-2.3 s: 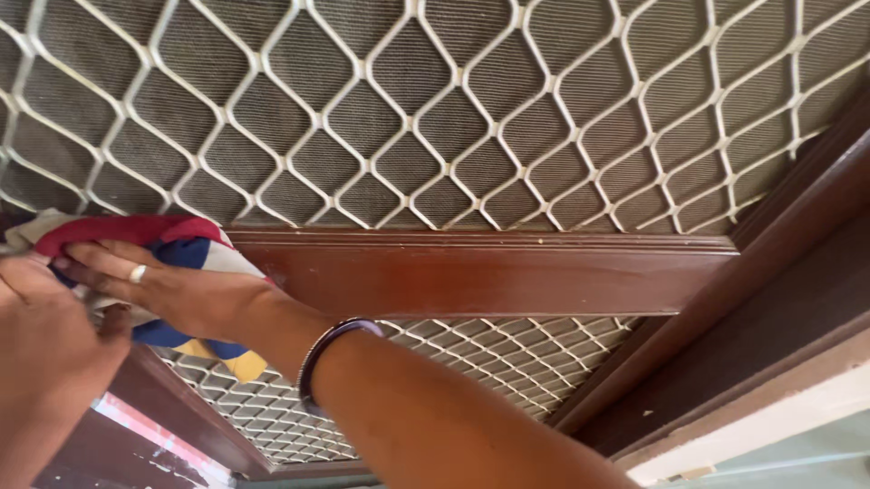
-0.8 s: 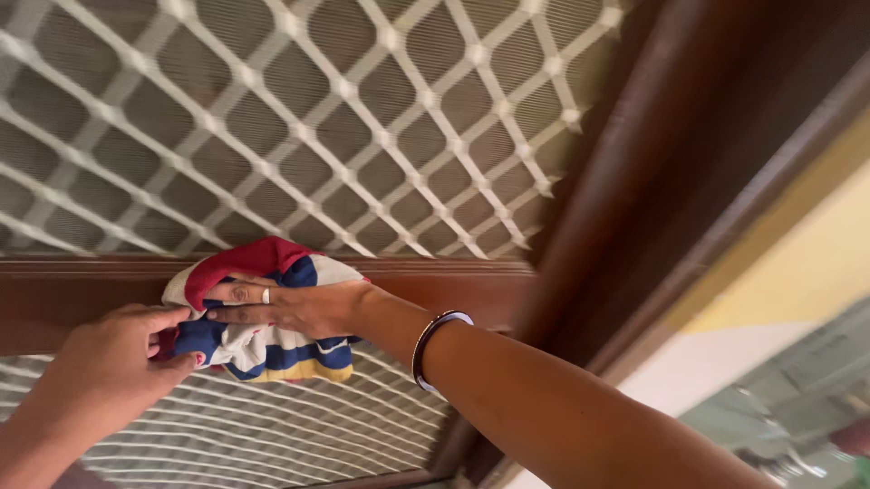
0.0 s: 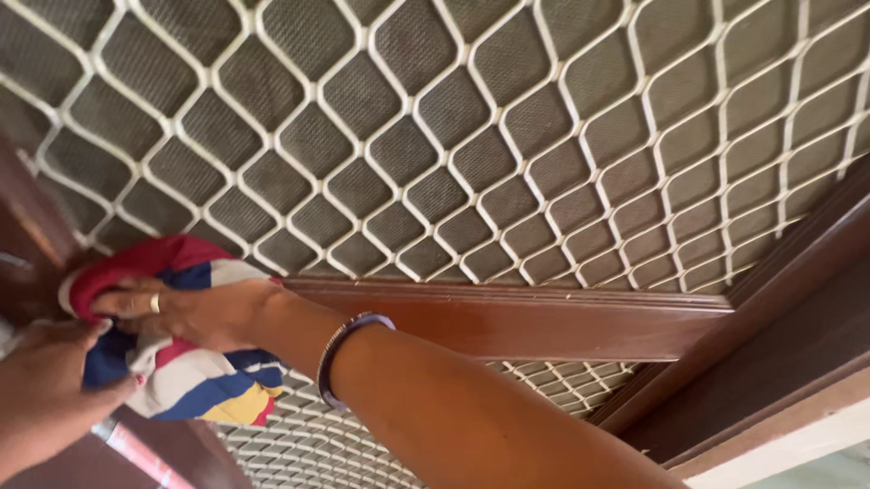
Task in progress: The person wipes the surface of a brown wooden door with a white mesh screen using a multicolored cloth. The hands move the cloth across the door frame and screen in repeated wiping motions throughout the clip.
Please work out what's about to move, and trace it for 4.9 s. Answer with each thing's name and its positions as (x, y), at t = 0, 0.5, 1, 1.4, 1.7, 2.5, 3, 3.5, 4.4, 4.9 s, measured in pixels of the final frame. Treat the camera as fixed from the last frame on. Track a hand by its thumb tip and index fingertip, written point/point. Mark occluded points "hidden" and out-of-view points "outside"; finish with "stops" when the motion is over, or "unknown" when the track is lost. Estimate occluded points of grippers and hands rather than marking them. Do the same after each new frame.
multicolored striped cloth: (174, 330) (272, 309) outside (660, 82) (653, 165) (567, 382) (597, 243) (249, 64) outside outside
left hand: (137, 376)/(103, 329) (255, 275)/(226, 255) outside outside (645, 99)/(666, 50) (510, 334)/(494, 339) (560, 120)/(543, 131) outside unknown
right hand: (187, 324)/(123, 337) (310, 262)/(272, 256) outside outside (685, 117)/(678, 82) (618, 310)/(587, 301) (717, 135)/(684, 114) outside unknown

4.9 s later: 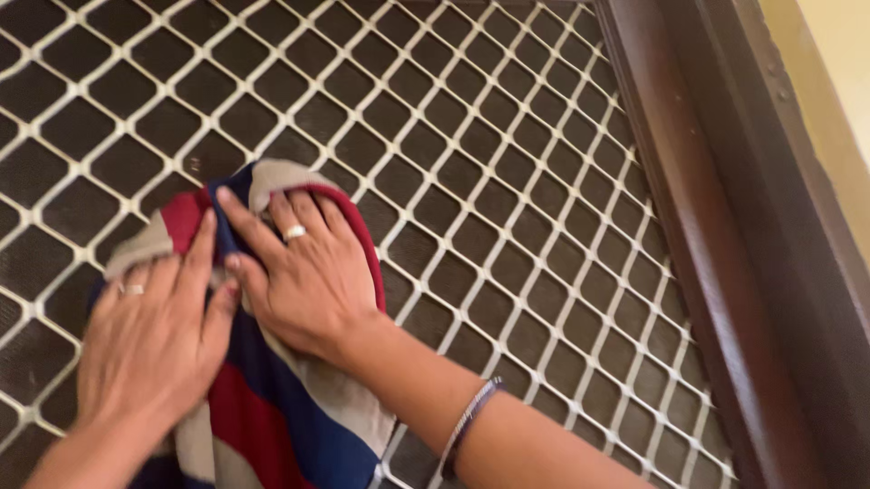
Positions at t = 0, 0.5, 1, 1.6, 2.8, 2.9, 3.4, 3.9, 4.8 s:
multicolored striped cloth: (256, 340) (143, 226) (133, 191) (129, 200) (521, 265) (525, 271) (511, 370) (417, 334) (474, 186)
left hand: (231, 287)/(197, 223) (95, 151)/(60, 96) (99, 142)/(43, 109) (175, 140)/(132, 89) (564, 212)/(537, 143) (569, 216)/(543, 152) (512, 277)/(502, 201) (407, 243)/(404, 184) (463, 126)/(450, 107)
right hand: (231, 258)/(226, 184) (93, 126)/(80, 61) (85, 127)/(67, 91) (169, 124)/(151, 105) (583, 196)/(559, 130) (593, 209)/(567, 140) (540, 269)/(554, 239) (466, 214)/(480, 191) (483, 125)/(499, 77)

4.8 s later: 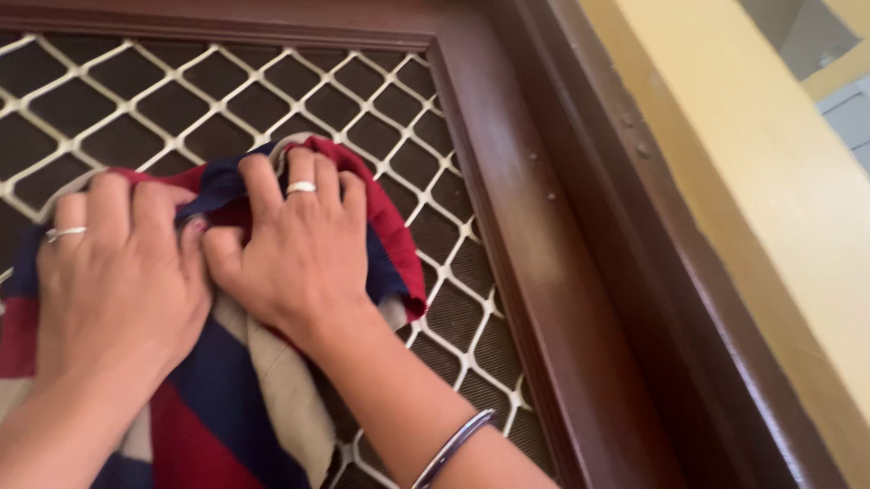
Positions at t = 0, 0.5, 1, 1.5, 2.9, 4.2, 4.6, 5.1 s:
multicolored striped cloth: (215, 312) (190, 321) (200, 329) (188, 328) outside hidden hidden outside
left hand: (198, 227)/(178, 202) (212, 186)/(172, 163) (202, 185)/(162, 176) (192, 192)/(158, 177) outside unknown
right hand: (220, 228)/(254, 161) (232, 164)/(254, 121) (227, 177)/(250, 131) (222, 185)/(246, 137) outside unknown

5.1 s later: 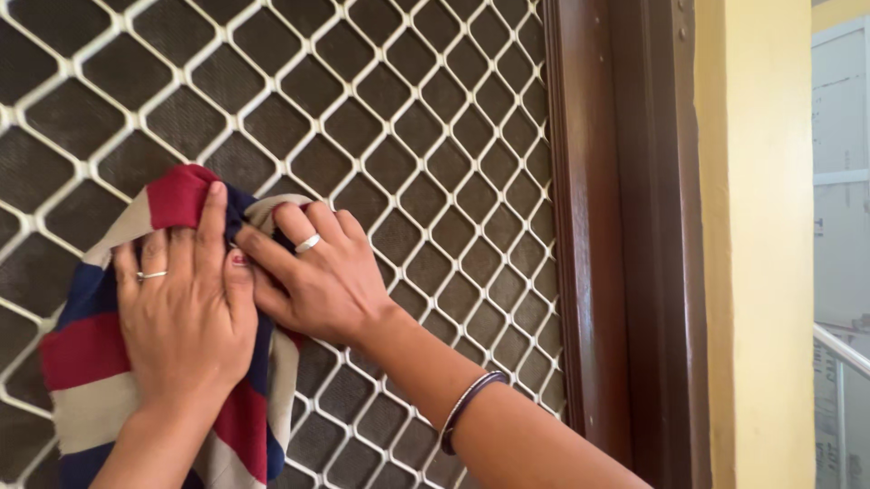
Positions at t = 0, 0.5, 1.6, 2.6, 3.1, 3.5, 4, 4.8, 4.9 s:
multicolored striped cloth: (183, 326) (265, 284) (335, 322) (364, 419) outside outside outside outside (164, 441)
left hand: (241, 255)/(212, 185) (316, 196)/(293, 129) (340, 232)/(332, 161) (364, 367)/(340, 304) (329, 393)/(330, 374) (288, 448)/(286, 436) (217, 439)/(218, 422) (65, 408)/(55, 391) (58, 346)/(26, 328)
right hand: (248, 272)/(241, 236) (325, 212)/(323, 161) (399, 232)/(394, 172) (377, 362)/(391, 303) (374, 373)/(374, 363) (312, 457)/(340, 471) outside/(286, 488) (210, 389)/(220, 333) (159, 364)/(173, 285)

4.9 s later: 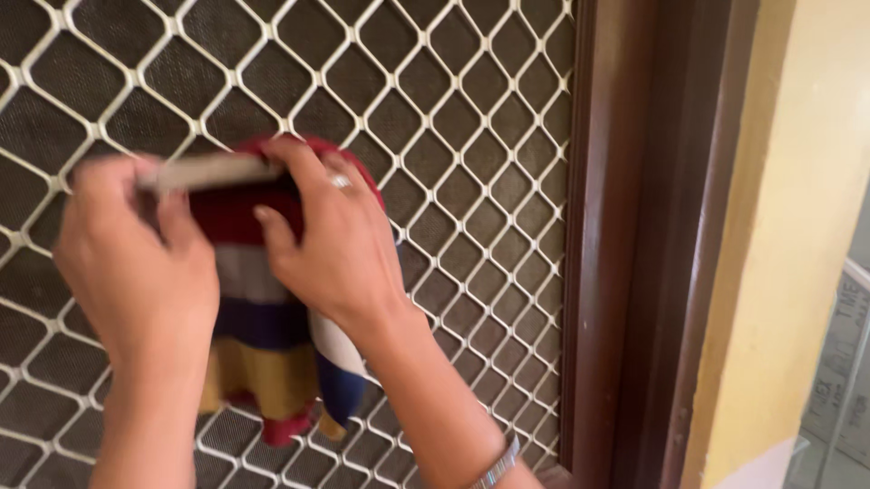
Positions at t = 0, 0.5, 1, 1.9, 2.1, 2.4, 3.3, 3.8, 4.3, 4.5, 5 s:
multicolored striped cloth: (272, 278) (234, 202) (230, 250) (361, 175) (441, 133) (454, 154) (557, 244) (548, 344) (489, 420) (464, 464) outside
left hand: (179, 193)/(153, 173) (233, 160)/(201, 90) (249, 213)/(203, 152) (346, 149)/(332, 71) (436, 109)/(431, 37) (453, 150)/(442, 87) (551, 244)/(553, 200) (541, 324)/(547, 299) (467, 417)/(465, 399) (433, 469)/(425, 458) outside
right hand: (264, 214)/(271, 144) (243, 170)/(249, 105) (261, 224)/(254, 174) (412, 152)/(384, 92) (458, 113)/(454, 62) (476, 146)/(476, 101) (580, 254)/(575, 218) (544, 353)/(551, 323) (520, 425)/(502, 394) (499, 466)/(485, 426) outside

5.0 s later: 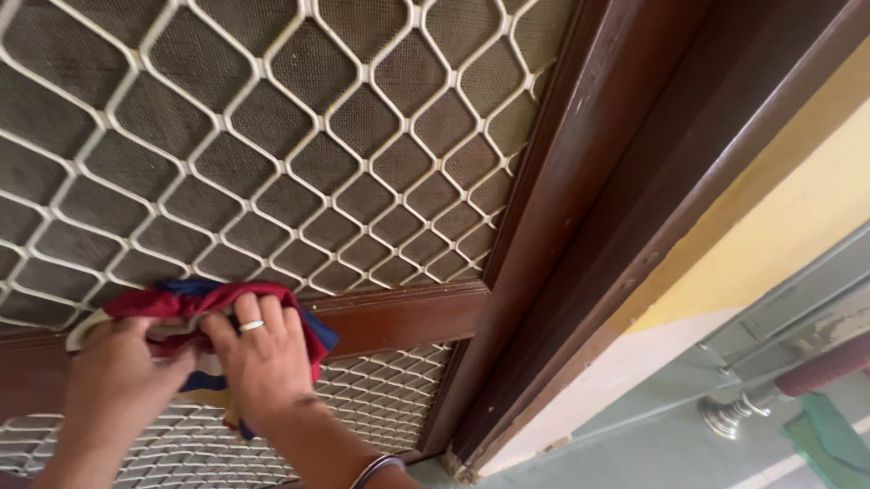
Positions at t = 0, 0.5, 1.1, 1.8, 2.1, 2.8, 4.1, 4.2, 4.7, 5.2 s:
multicolored striped cloth: (211, 340) (297, 361) (295, 373) (192, 370) (161, 382) outside outside outside (145, 394) (204, 391)
left hand: (197, 350)/(175, 318) (289, 366)/(278, 327) (269, 371)/(266, 338) (111, 385)/(117, 348) (90, 384)/(83, 352) outside outside outside (149, 374)/(86, 388) (171, 365)/(142, 388)
right hand: (231, 345)/(209, 319) (336, 346)/(315, 335) (338, 354)/(319, 342) (234, 365)/(208, 334) (193, 372)/(161, 347) (11, 457)/outside outside outside (180, 413)/(152, 399) (252, 409)/(207, 393)

